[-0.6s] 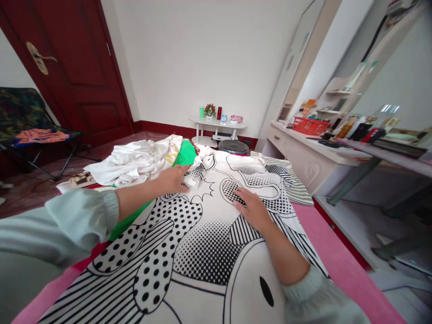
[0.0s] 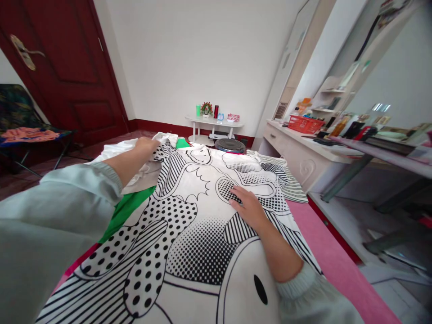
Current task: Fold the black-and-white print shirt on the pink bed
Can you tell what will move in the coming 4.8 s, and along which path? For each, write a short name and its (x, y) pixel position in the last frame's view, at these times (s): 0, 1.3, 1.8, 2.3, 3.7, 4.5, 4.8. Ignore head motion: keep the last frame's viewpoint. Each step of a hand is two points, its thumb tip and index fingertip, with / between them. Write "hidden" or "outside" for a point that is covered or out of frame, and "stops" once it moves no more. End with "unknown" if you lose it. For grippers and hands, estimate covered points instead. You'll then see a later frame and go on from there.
black-and-white print shirt: (201, 238) (198, 263) (200, 280) (234, 241) (233, 218) (236, 216) (238, 215)
left hand: (163, 143)/(159, 144) outside outside outside (221, 200)/(216, 187) stops
right hand: (231, 200)/(229, 191) (220, 193)/(212, 190) (227, 173)/(225, 165) (234, 190)/(228, 183) (215, 164)/(214, 165) (236, 154)/(235, 159) (235, 173)/(235, 170)

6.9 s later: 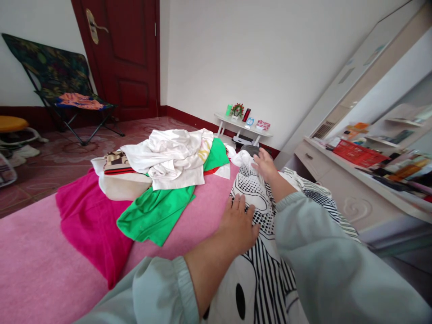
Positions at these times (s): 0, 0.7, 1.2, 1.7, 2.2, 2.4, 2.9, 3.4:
black-and-white print shirt: (266, 248) (269, 247) (270, 245) (275, 263) (273, 304) outside outside outside
left hand: (261, 224)/(254, 205) (260, 223)/(245, 199) (261, 222)/(244, 199) (259, 222)/(246, 200) (255, 239)/(246, 212) (251, 253)/(242, 222) outside/(236, 277) outside
right hand: (254, 156)/(257, 150) (249, 175)/(250, 169) (264, 186)/(270, 181) (270, 239)/(267, 217) (281, 264)/(278, 237) (292, 290)/(278, 252) outside outside

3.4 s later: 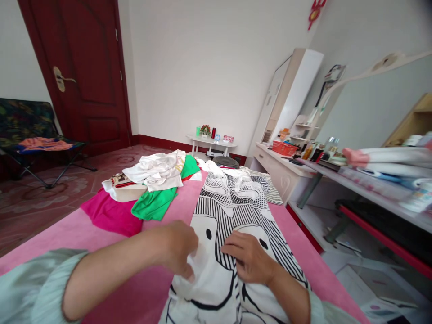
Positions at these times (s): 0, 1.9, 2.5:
black-and-white print shirt: (233, 227) (235, 213) (231, 226)
left hand: (192, 277)/(199, 257) (226, 204)/(224, 193) (221, 202)/(221, 190)
right hand: (240, 262)/(220, 253) (249, 169)/(252, 168) (278, 241)/(281, 237)

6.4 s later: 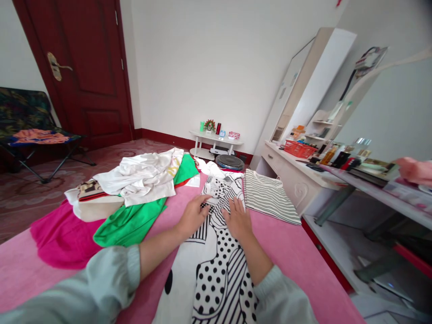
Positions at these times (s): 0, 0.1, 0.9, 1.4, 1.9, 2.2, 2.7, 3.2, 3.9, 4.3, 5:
black-and-white print shirt: (215, 245) (214, 245) (212, 245) (213, 249) (213, 249) (215, 248) (220, 243) (221, 236) (216, 237) (215, 236) (223, 236)
left hand: (208, 206)/(212, 197) (210, 191)/(212, 180) (226, 193)/(226, 194) (217, 189)/(216, 185) (222, 189)/(222, 183) (222, 205)/(223, 201) (218, 202)/(218, 199) (217, 203)/(217, 200) (211, 197)/(215, 198) (211, 198)/(214, 193) (217, 203)/(218, 189)

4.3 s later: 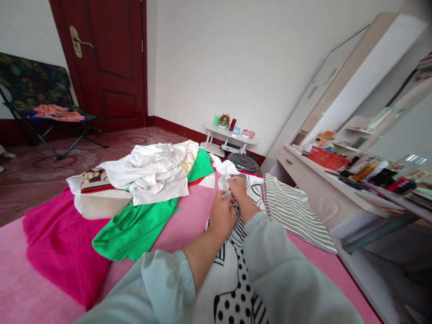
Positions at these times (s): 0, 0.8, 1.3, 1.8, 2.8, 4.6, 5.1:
black-and-white print shirt: (231, 252) (240, 253) (240, 253) (240, 253) (237, 259) outside (234, 241)
left hand: (230, 206)/(234, 200) (237, 212)/(238, 196) (236, 209)/(237, 195) (241, 212)/(246, 206) (238, 210)/(241, 213) unknown
right hand: (229, 180)/(230, 182) (246, 187)/(245, 183) (249, 194)/(242, 188) (263, 194)/(254, 189) (243, 208)/(244, 196) unknown

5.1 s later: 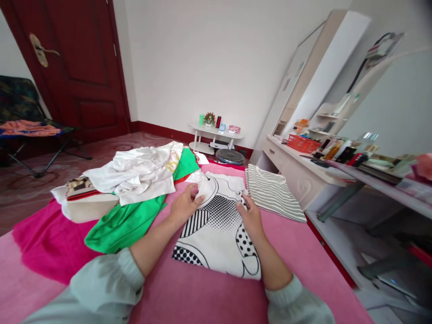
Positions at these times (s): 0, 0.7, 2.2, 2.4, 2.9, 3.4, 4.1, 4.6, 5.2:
black-and-white print shirt: (219, 227) (218, 230) (222, 235) (220, 236) (222, 236) (220, 238) (211, 239) stops
left hand: (201, 198)/(197, 188) (199, 202)/(203, 200) (192, 261)/(195, 261) (210, 213)/(212, 202) (222, 227)/(219, 206) (215, 216)/(216, 204) (188, 189)/(194, 180) (196, 182)/(201, 183) (202, 178)/(199, 176)
right hand: (239, 204)/(243, 195) (238, 205)/(236, 198) (250, 245)/(247, 243) (241, 209)/(240, 205) (230, 211)/(233, 198) (222, 204)/(221, 197) (203, 212)/(199, 197) (203, 210)/(202, 195) (204, 210)/(204, 194)

